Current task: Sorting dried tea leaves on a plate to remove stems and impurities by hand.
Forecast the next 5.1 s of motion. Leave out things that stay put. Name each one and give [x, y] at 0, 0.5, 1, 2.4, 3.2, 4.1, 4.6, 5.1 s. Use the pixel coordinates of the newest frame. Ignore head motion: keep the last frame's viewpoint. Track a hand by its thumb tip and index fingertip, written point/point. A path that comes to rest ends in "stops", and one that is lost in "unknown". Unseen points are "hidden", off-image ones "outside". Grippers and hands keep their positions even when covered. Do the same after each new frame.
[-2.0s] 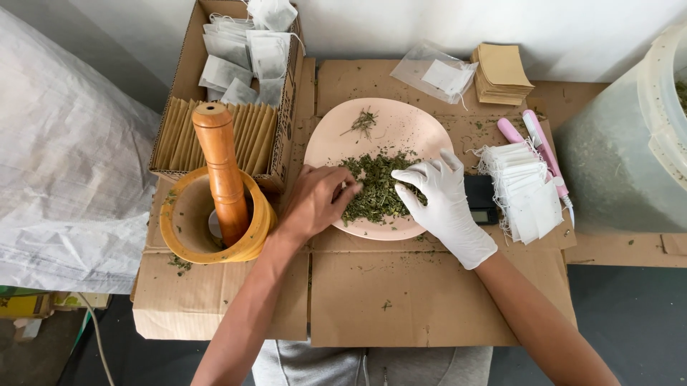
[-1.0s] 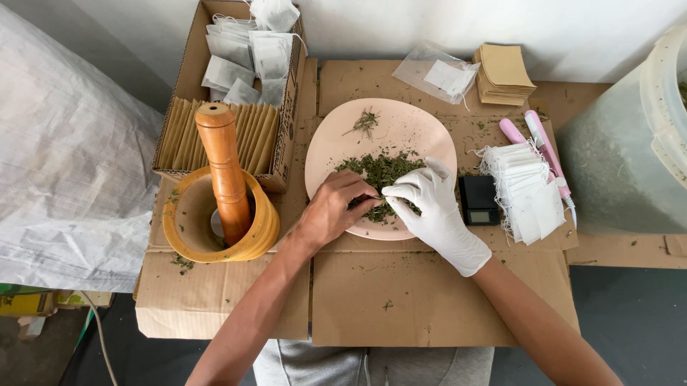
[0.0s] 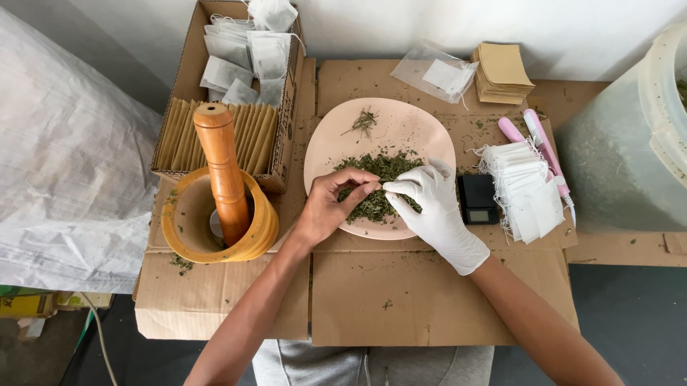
small dried tea stem: [381, 183] [378, 183] [367, 119] hidden hidden hidden hidden hidden
pinch of thin tea stems: hidden hidden hidden hidden [394, 191] [378, 182] [391, 187] [390, 188]
left hand: [375, 187]/[382, 179] [374, 190]/[379, 186] [360, 123]/[359, 124] [370, 191]/[370, 186] [389, 196]/[389, 192] [376, 182]/[376, 184] [379, 191]/[384, 189] [381, 191]/[387, 189]
right hand: [388, 189]/[386, 187] [391, 189]/[391, 178] [399, 183]/[394, 175] [408, 174]/[404, 171] [394, 192]/[398, 182] [398, 190]/[401, 192] [399, 185]/[397, 182] [394, 187]/[393, 183]

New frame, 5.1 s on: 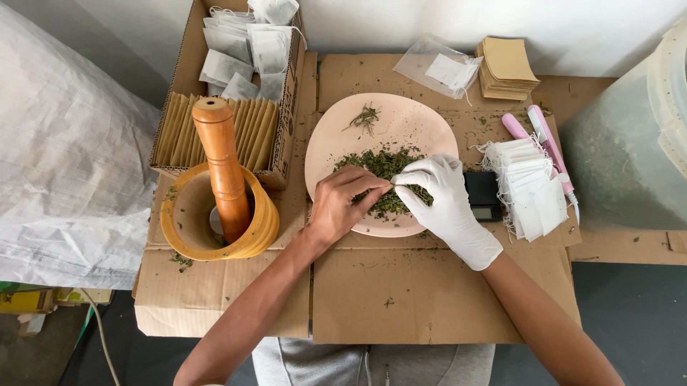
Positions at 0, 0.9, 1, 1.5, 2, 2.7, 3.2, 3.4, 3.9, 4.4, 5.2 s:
pinch of thin tea stems: [392, 184] [379, 176] [379, 176] [392, 187] [392, 186] [373, 172] [374, 173] [374, 172] [375, 173] [389, 181] [389, 186]
left hand: [383, 188]/[388, 186] [373, 178]/[373, 178] [374, 179]/[374, 178] [384, 190]/[386, 191] [385, 190]/[388, 190] [368, 176]/[369, 175] [369, 176]/[370, 176] [369, 177]/[369, 176] [368, 177]/[369, 175] [377, 186]/[379, 185] [383, 185]/[385, 183]
right hand: [396, 184]/[395, 180] [400, 179]/[397, 178] [401, 178]/[398, 176] [398, 179]/[398, 178] [394, 180]/[398, 184] [402, 182]/[411, 177] [424, 177]/[407, 168] [412, 178]/[407, 175] [400, 182]/[397, 179] [404, 178]/[403, 179] [395, 185]/[393, 186]

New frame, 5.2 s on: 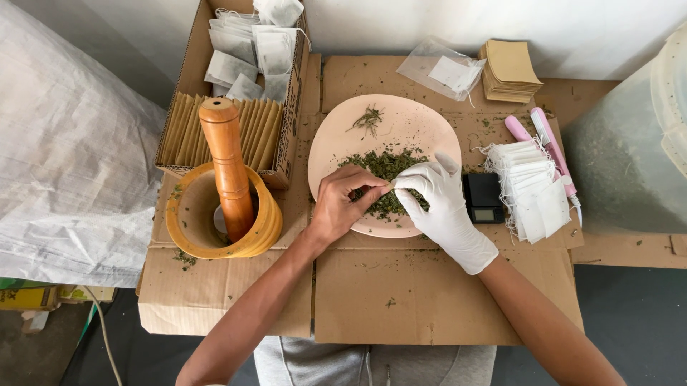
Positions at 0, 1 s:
pinch of thin tea stems: [392, 187] [377, 174]
right hand: [397, 186]/[396, 187] [408, 176]/[409, 177]

